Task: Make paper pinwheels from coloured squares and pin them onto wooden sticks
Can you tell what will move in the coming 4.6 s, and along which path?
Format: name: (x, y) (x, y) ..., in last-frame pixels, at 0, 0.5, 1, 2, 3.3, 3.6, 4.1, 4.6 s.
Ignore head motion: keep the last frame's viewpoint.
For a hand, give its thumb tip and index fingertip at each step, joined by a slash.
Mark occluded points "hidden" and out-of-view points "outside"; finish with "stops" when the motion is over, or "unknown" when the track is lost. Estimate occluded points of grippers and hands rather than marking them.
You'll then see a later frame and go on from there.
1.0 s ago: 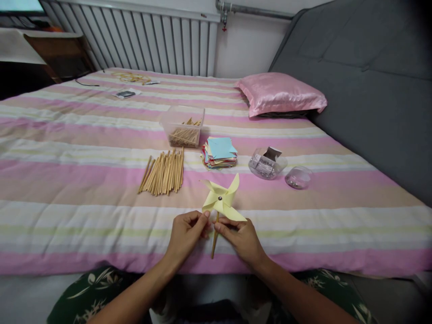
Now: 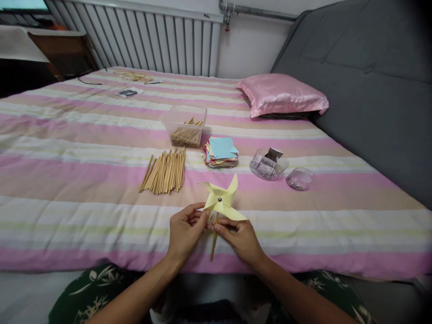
yellow paper pinwheel on a stick: (219, 202) (221, 201) (222, 200) (208, 217) (211, 213) (234, 194) (236, 190) (230, 186)
left hand: (212, 211)/(208, 206) (213, 212)/(211, 203) (214, 216)/(209, 209) (194, 206)/(199, 202) (194, 206)/(196, 189) (208, 213)/(208, 208) (229, 244)/(230, 244) (228, 239)/(228, 241)
right hand: (214, 225)/(208, 225) (215, 226)/(208, 226) (217, 224)/(212, 228) (215, 242)/(213, 251) (215, 240)/(212, 245) (223, 220)/(220, 219) (228, 214)/(224, 213) (252, 207)/(256, 183)

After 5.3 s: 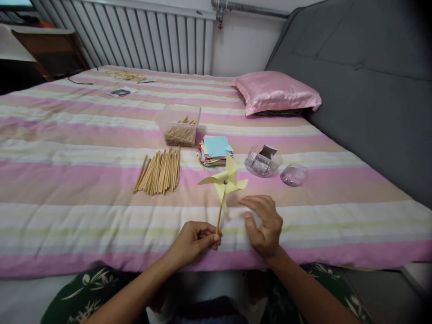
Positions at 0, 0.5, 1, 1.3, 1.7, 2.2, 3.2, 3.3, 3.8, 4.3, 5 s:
yellow paper pinwheel on a stick: (225, 184) (233, 189) (230, 187) (232, 188) (234, 189) (232, 188) (233, 188) (233, 189) (226, 183) (226, 182) (232, 187)
right hand: (247, 213)/(238, 201) (254, 201)/(245, 186) (236, 217)/(228, 207) (264, 201)/(260, 190) (253, 204)/(247, 186) (236, 218)/(228, 203) (250, 206)/(242, 196) (245, 209)/(237, 201) (238, 213)/(230, 204) (230, 213)/(234, 210) (234, 215)/(237, 197)

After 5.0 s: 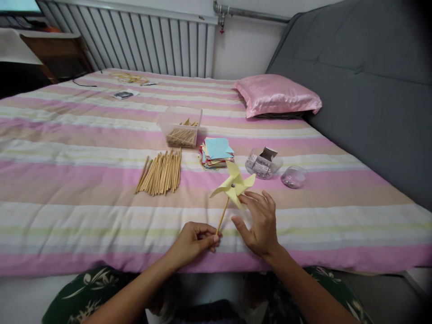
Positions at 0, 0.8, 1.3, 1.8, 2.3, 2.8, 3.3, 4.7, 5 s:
yellow paper pinwheel on a stick: (233, 188) (240, 193) (248, 198) (251, 199) (251, 199) (253, 197) (189, 157) (191, 161) (194, 161)
left hand: (221, 239)/(223, 240) (222, 241)/(224, 241) (223, 245)/(225, 245) (223, 244)/(226, 245) (222, 244)/(225, 244) (222, 241)/(221, 241) (196, 208)/(192, 204) (199, 211)/(195, 208) (200, 213)/(196, 209)
right hand: (234, 216)/(237, 199) (249, 199)/(244, 189) (248, 198)/(246, 194) (250, 199)/(248, 196) (250, 199)/(248, 198) (254, 196)/(253, 197) (234, 208)/(236, 200) (230, 214)/(230, 206) (229, 214)/(229, 207)

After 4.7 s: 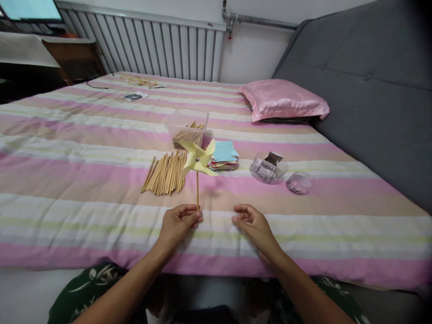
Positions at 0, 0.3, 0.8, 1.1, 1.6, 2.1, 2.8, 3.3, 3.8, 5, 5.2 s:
yellow paper pinwheel on a stick: (198, 162) (200, 162) (200, 162) (201, 163) (205, 165) (226, 181) (230, 204) (244, 226) (242, 226) (148, 151) (123, 146)
left hand: (204, 212)/(200, 209) (204, 214)/(201, 210) (205, 213)/(202, 210) (205, 213)/(202, 210) (206, 216)/(203, 212) (209, 223)/(207, 220) (214, 235)/(214, 236) (217, 241)/(217, 243) (216, 239)/(216, 242) (170, 194)/(170, 192) (152, 186)/(154, 186)

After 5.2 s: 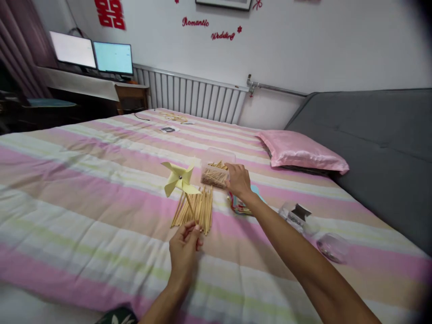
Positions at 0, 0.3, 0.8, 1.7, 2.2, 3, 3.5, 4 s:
yellow paper pinwheel on a stick: (181, 181) (166, 176) (147, 172) (174, 167) (203, 170) (221, 163) hidden hidden
clear plastic box of wooden sticks: (217, 169) (216, 171) (185, 162) (162, 174) stops
left hand: (201, 225)/(198, 222) (185, 214)/(184, 213) (169, 213)/(168, 210) (177, 215)/(178, 212) (194, 219)/(192, 213) (198, 221)/(198, 220) stops
right hand: (227, 180)/(226, 166) (216, 174)/(215, 176) (186, 162)/(184, 162) (175, 199)/(173, 200) (192, 206)/(192, 209) (218, 179)/(221, 179) unknown

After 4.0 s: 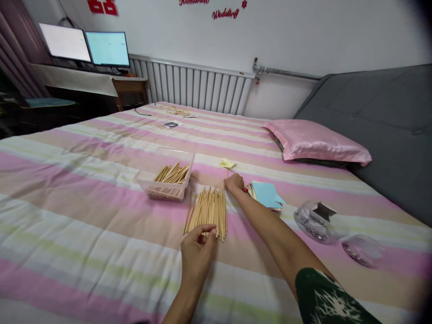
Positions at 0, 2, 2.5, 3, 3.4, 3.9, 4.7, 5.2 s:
light blue paper square: (267, 194) (267, 194) (285, 207) (280, 283) (291, 285) (282, 282) (281, 284) (303, 294)
left hand: (216, 229)/(215, 228) (234, 243)/(230, 237) (235, 244)/(232, 240) (264, 266)/(260, 257) outside/(301, 288) outside/(294, 280) (266, 262)/(261, 252) (281, 276)/(273, 256)

